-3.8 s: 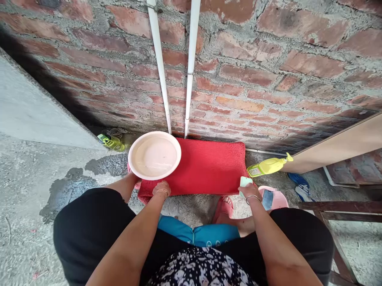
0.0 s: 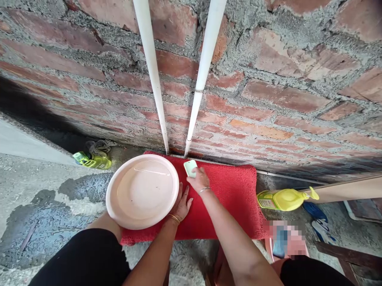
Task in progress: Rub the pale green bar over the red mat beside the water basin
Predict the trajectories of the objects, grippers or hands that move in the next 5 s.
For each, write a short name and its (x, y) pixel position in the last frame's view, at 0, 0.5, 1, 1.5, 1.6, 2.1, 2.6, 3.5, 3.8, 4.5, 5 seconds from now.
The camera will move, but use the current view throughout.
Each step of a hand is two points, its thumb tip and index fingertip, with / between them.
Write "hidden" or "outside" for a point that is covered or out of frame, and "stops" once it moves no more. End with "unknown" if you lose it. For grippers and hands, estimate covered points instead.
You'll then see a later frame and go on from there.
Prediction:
pale green bar: (191, 168) (237, 175) (198, 162) (234, 168) (248, 173) (188, 174) (238, 179) (219, 182) (258, 196) (219, 192) (221, 201)
right hand: (188, 178)/(192, 172) (235, 182)/(239, 178) (196, 169)/(199, 163) (232, 176)/(234, 169) (246, 180)/(250, 176) (188, 186)/(191, 177) (236, 187)/(240, 181) (217, 193)/(220, 186) (252, 200)/(258, 198) (218, 203)/(221, 196) (218, 210)/(223, 205)

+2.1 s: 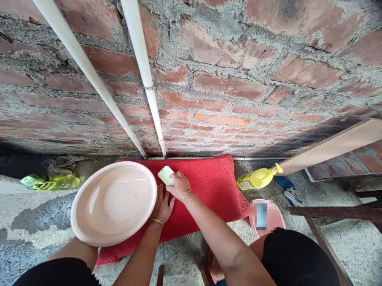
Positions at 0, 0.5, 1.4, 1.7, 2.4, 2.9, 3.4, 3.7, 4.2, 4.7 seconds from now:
pale green bar: (167, 176) (217, 170) (199, 177) (235, 181) (200, 186) (202, 194) (205, 194) (206, 195) (191, 197) (207, 189)
left hand: (173, 198)/(169, 187) (173, 198)/(169, 187) (168, 214)/(165, 201) (166, 216)/(163, 204) (165, 220)/(161, 207) (165, 220)/(161, 206) (163, 224)/(158, 209) stops
right hand: (167, 187)/(169, 178) (215, 178)/(218, 171) (198, 188)/(200, 180) (231, 187)/(236, 183) (200, 197)/(203, 189) (200, 204)/(205, 197) unknown

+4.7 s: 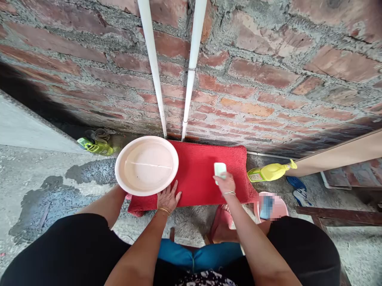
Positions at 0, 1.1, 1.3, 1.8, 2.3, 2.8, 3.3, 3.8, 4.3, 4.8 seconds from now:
pale green bar: (220, 171) (202, 159) (181, 157) (231, 163) (183, 152) (228, 156) (190, 171) (206, 170) (201, 164) (204, 163)
right hand: (215, 177)/(221, 175) (200, 167)/(204, 164) (180, 165)/(183, 162) (226, 168)/(231, 167) (182, 160)/(186, 157) (223, 161)/(228, 161) (188, 180)/(192, 176) (203, 178)/(208, 175) (197, 170)/(202, 170) (199, 170)/(204, 168)

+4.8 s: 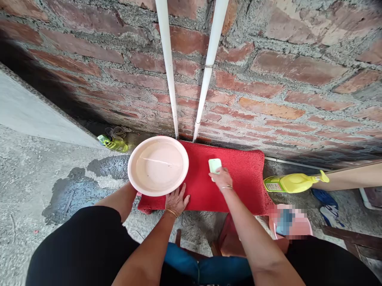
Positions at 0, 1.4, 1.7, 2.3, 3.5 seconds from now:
pale green bar: (215, 166) (247, 166) (191, 153) (250, 164) (260, 168)
right hand: (210, 174)/(216, 172) (237, 170)/(243, 170) (188, 161)/(192, 160) (242, 168)/(248, 168) (250, 170)/(257, 172)

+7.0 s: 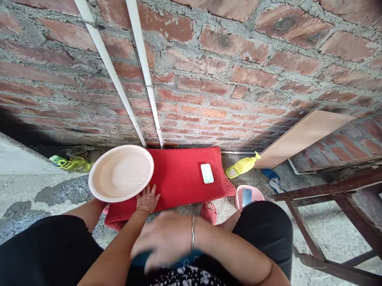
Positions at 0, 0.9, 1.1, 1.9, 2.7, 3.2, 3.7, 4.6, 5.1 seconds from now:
pale green bar: (207, 173) (165, 184) (157, 188) (173, 190) (205, 184) (161, 176) (214, 176) (195, 169) (183, 177)
left hand: (158, 195)/(154, 185) (157, 204)/(148, 188) (154, 206)/(143, 191) stops
right hand: (138, 279)/(124, 276) (163, 194)/(168, 184) (157, 198)/(161, 187) (170, 199)/(176, 191) (199, 187)/(206, 186) (159, 184)/(164, 176) (208, 177)/(215, 177) (190, 174)/(196, 169) (179, 184)/(186, 178)

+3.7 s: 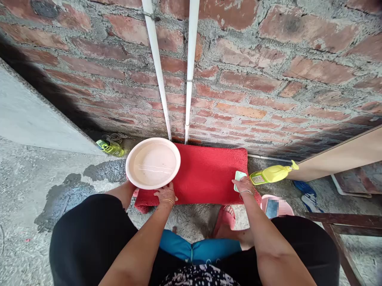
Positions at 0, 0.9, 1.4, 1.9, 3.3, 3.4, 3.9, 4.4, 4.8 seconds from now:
pale green bar: (240, 179) (220, 169) (208, 175) (211, 178) (240, 186) (223, 178) (193, 167) (238, 175) (188, 160)
right hand: (233, 179)/(240, 180) (215, 173)/(221, 169) (203, 181)/(209, 177) (207, 184)/(212, 180) (232, 188)/(238, 189) (217, 181)/(223, 181) (189, 174)/(194, 168) (231, 176)/(238, 176) (182, 166)/(189, 161)

